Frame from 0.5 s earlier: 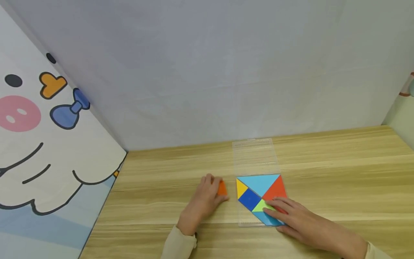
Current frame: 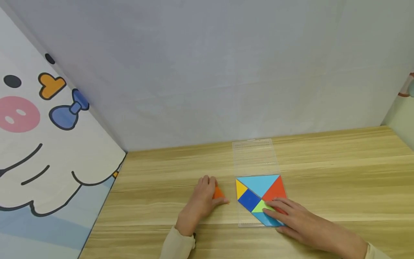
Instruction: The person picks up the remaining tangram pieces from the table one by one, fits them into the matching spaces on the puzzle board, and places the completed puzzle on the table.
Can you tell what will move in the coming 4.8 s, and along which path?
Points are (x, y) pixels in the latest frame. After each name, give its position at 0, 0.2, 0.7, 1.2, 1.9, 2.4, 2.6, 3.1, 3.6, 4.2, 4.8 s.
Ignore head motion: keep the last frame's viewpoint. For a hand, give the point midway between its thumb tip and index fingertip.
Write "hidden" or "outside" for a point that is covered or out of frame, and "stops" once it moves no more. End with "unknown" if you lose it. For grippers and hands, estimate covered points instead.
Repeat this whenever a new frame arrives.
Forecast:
orange triangular tangram piece: (217, 194) (217, 194) (215, 201) (217, 206) (218, 211) (220, 210) (223, 209) (227, 209) (233, 213) stops
left hand: (219, 190) (218, 192) (218, 193) (217, 200) (216, 202) (218, 203) (217, 202) (223, 203) (230, 207) (231, 209) (231, 211)

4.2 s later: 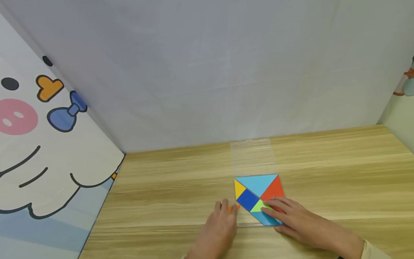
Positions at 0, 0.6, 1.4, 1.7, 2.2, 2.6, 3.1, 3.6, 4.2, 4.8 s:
orange triangular tangram piece: (230, 211) (233, 212) (241, 226) (243, 224) (247, 218) stops
left hand: (230, 208) (230, 211) (242, 218) (242, 216) (239, 215) (239, 212) (238, 216) (244, 215) (249, 222) (250, 224)

